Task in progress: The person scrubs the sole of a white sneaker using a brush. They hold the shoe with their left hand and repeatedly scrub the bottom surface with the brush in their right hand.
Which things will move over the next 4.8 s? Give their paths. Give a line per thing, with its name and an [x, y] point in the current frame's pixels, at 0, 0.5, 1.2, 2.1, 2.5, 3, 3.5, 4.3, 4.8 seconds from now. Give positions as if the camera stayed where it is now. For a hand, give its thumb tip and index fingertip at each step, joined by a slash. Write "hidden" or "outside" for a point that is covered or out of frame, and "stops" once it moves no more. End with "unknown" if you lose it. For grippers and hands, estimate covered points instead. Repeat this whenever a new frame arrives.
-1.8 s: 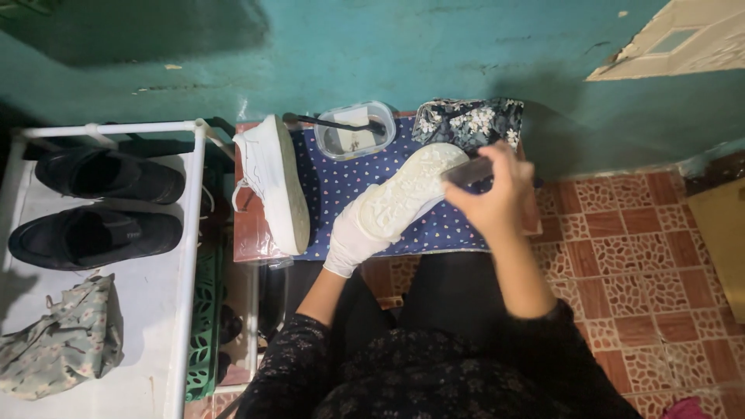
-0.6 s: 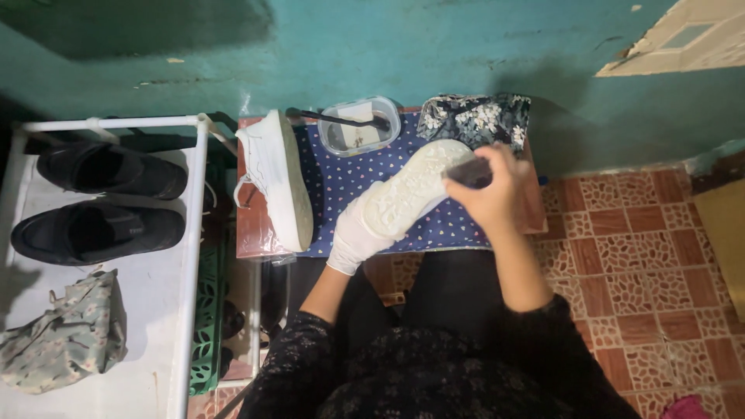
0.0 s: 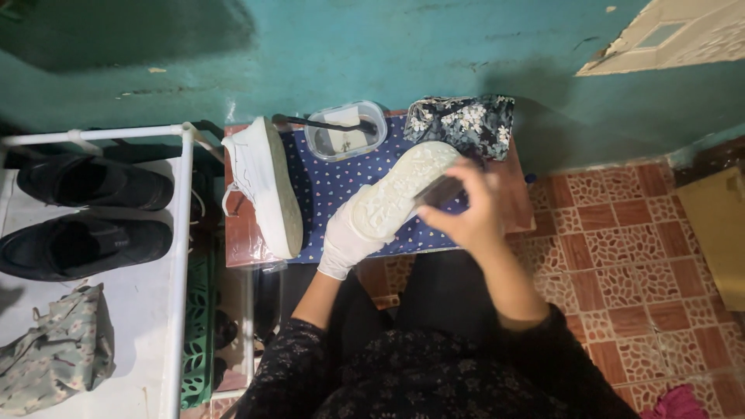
dark rectangular scrub brush: [439, 193] [429, 198] [454, 178] [454, 168] [452, 170] [442, 176] [453, 153] [448, 141] [445, 138]
right hand: [422, 210]/[449, 175] [417, 211]/[441, 181] [431, 198]/[468, 154] [432, 183]/[461, 152] [435, 185]/[466, 160] [432, 183]/[456, 150] [432, 169]/[459, 131] [428, 155]/[452, 127] [425, 148]/[451, 121]

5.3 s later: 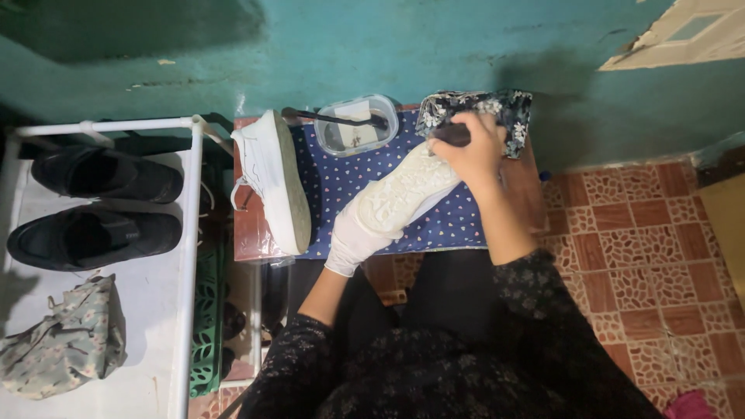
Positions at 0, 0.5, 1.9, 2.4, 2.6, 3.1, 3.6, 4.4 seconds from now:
dark rectangular scrub brush: [451, 136] [469, 128] [437, 199] [438, 202] [416, 214] [405, 190] [375, 218] [387, 192]
right hand: [435, 147]/[459, 118] [450, 139]/[488, 98] [421, 227]/[445, 192] [419, 231]/[442, 196] [398, 242]/[418, 206] [387, 223]/[404, 181] [367, 249]/[376, 192] [370, 223]/[385, 172]

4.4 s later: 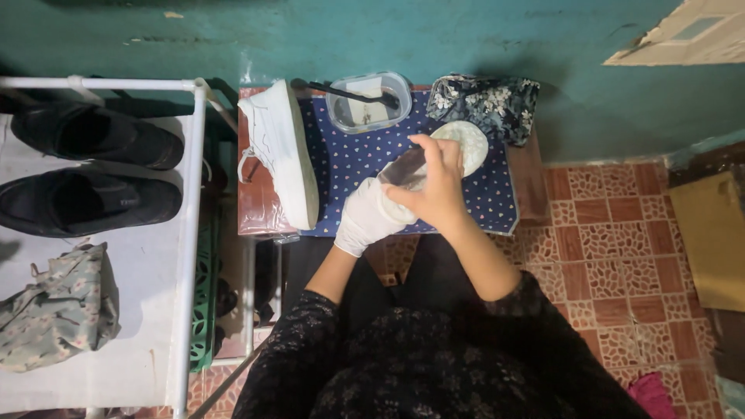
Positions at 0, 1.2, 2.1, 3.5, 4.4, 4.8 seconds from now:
dark rectangular scrub brush: [403, 166] [464, 171] [468, 163] [418, 186] [409, 187] [432, 167]
right hand: [383, 198]/[402, 146] [443, 196]/[478, 152] [442, 183]/[487, 155] [397, 210]/[439, 165] [393, 203]/[433, 161] [403, 195]/[445, 153]

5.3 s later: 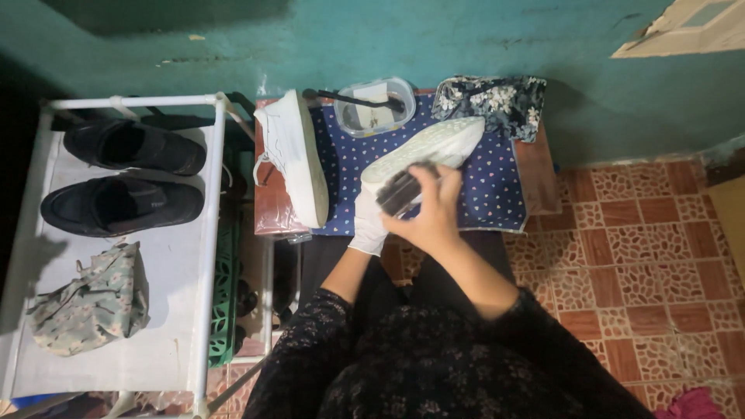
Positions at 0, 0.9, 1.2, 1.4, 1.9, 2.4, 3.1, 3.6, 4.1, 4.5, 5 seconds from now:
dark rectangular scrub brush: [403, 191] [411, 180] [437, 164] [418, 179] [485, 140] [474, 142] [505, 141] [486, 153] [510, 143] [477, 160] [477, 156]
right hand: [392, 206]/[424, 164] [397, 200]/[431, 153] [413, 188]/[449, 142] [406, 205]/[436, 155] [455, 163]/[499, 122] [455, 161]/[496, 117] [479, 154]/[526, 124] [469, 165]/[510, 131] [480, 159]/[525, 127] [456, 171]/[497, 137] [453, 177]/[491, 139]

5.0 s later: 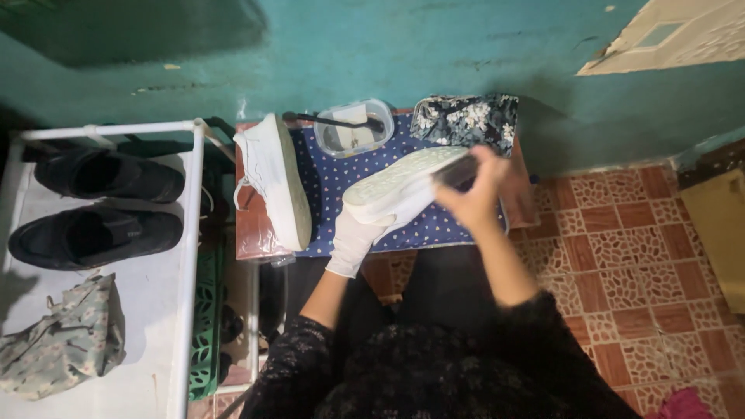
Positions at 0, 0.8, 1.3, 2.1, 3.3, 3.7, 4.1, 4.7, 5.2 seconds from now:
dark rectangular scrub brush: [456, 171] [494, 164] [444, 181] [435, 190] [435, 181] [431, 195] [434, 184] [425, 190] [426, 194]
right hand: [434, 192]/[468, 154] [457, 178]/[508, 144] [429, 195]/[448, 167] [421, 202]/[439, 177] [421, 190]/[431, 169] [418, 200]/[428, 178] [420, 196]/[431, 174] [411, 203]/[419, 178] [416, 200]/[425, 177]

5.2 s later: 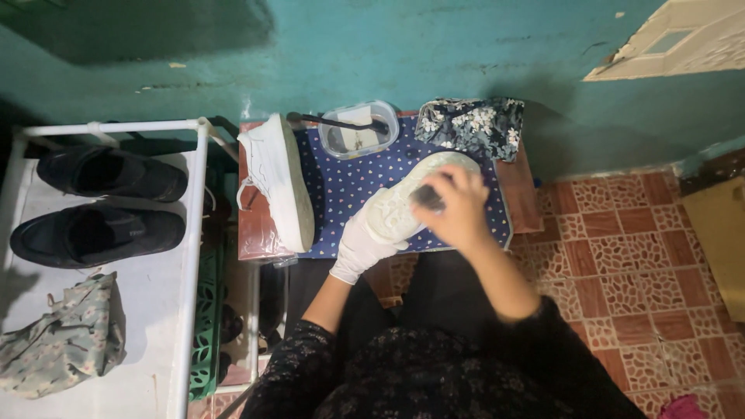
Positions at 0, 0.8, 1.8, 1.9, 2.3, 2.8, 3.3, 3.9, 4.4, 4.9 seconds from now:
dark rectangular scrub brush: [427, 198] [444, 185] [442, 179] [421, 200] [429, 202] [438, 198] [449, 184] [442, 195] [464, 181] [423, 208]
right hand: [417, 204]/[427, 181] [427, 194]/[439, 173] [424, 191]/[434, 170] [413, 203]/[422, 180] [417, 208]/[429, 185] [419, 205]/[434, 183] [430, 195]/[442, 176] [428, 204]/[437, 183] [448, 188]/[462, 170] [415, 204]/[429, 185]

